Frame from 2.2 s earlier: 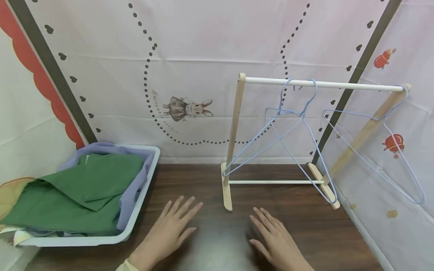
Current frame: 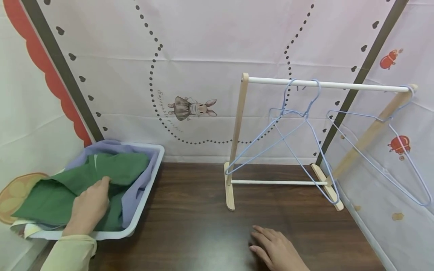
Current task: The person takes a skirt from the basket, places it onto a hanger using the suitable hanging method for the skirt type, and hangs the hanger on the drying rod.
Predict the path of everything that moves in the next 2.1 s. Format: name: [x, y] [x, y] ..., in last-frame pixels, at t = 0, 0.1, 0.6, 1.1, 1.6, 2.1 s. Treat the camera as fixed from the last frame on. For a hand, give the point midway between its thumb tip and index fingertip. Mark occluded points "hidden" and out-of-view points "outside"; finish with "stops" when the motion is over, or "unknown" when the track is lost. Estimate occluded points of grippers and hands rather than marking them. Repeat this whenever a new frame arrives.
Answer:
green skirt: [83, 188] [83, 188] [101, 199] [117, 206] [131, 208] [136, 209]
left hand: [102, 184] [102, 177] [125, 172] [154, 182] [175, 194] [180, 199]
right hand: [243, 238] [243, 238] [243, 239] [243, 239] [231, 233] [225, 233]

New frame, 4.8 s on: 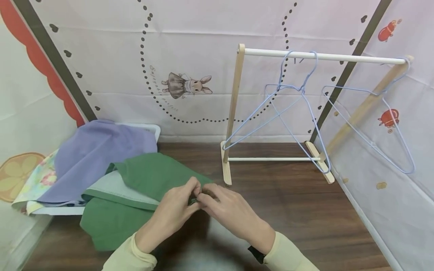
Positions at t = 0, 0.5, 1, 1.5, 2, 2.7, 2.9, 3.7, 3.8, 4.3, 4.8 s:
green skirt: [137, 196] [141, 195] [147, 195] [160, 189] [200, 184] [230, 191] [230, 196] [226, 211] [226, 211] stops
left hand: [193, 199] [202, 202] [199, 197] [189, 194] [171, 184] [165, 177] [165, 176] [198, 186] [203, 187] [219, 194] [207, 193]
right hand: [190, 202] [195, 198] [211, 192] [232, 183] [266, 174] [294, 175] [291, 178] [255, 191] [246, 189] [218, 191] [232, 185]

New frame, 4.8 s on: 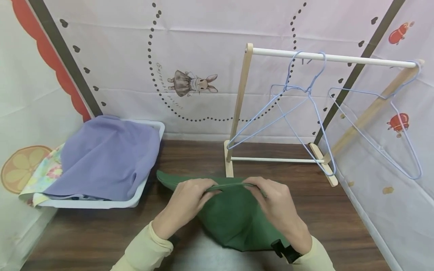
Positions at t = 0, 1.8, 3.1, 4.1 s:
green skirt: [232, 213] [227, 209] [224, 209] [222, 209]
left hand: [211, 191] [108, 158] [175, 158] [168, 196]

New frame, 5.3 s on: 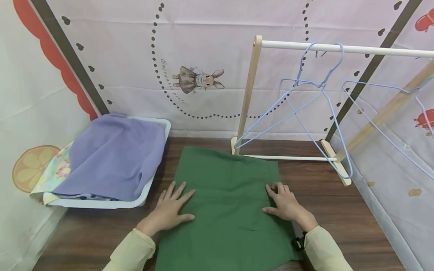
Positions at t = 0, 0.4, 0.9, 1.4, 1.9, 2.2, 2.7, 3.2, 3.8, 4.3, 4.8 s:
right hand: [255, 195] [255, 192] [254, 191] [260, 179] [255, 147] [251, 134] [244, 129] [252, 127] [253, 134] [262, 135] [263, 135]

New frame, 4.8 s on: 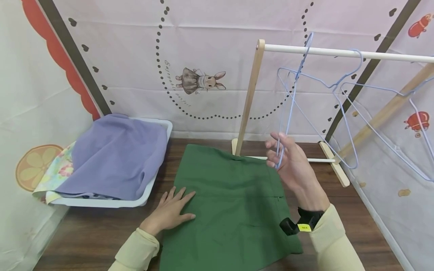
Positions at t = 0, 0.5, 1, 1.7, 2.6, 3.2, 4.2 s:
light blue wire hanger: [290, 99] [289, 104] [296, 107] [310, 135] [315, 172] [309, 180] [303, 192]
right hand: [265, 135] [264, 140] [271, 145] [279, 170] [297, 199] [295, 205] [294, 216]

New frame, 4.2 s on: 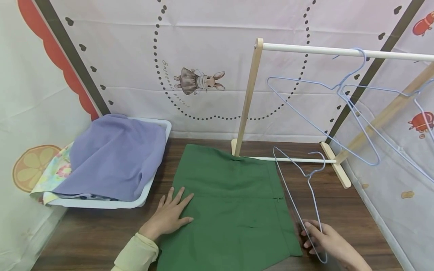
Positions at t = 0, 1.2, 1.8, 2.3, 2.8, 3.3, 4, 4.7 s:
light blue wire hanger: [304, 196] [301, 196] [300, 195] [302, 199] [308, 207] [302, 209] [300, 209] [289, 208]
right hand: [294, 220] [291, 202] [292, 181] [296, 187] [298, 197] [293, 199] [291, 201] [281, 193]

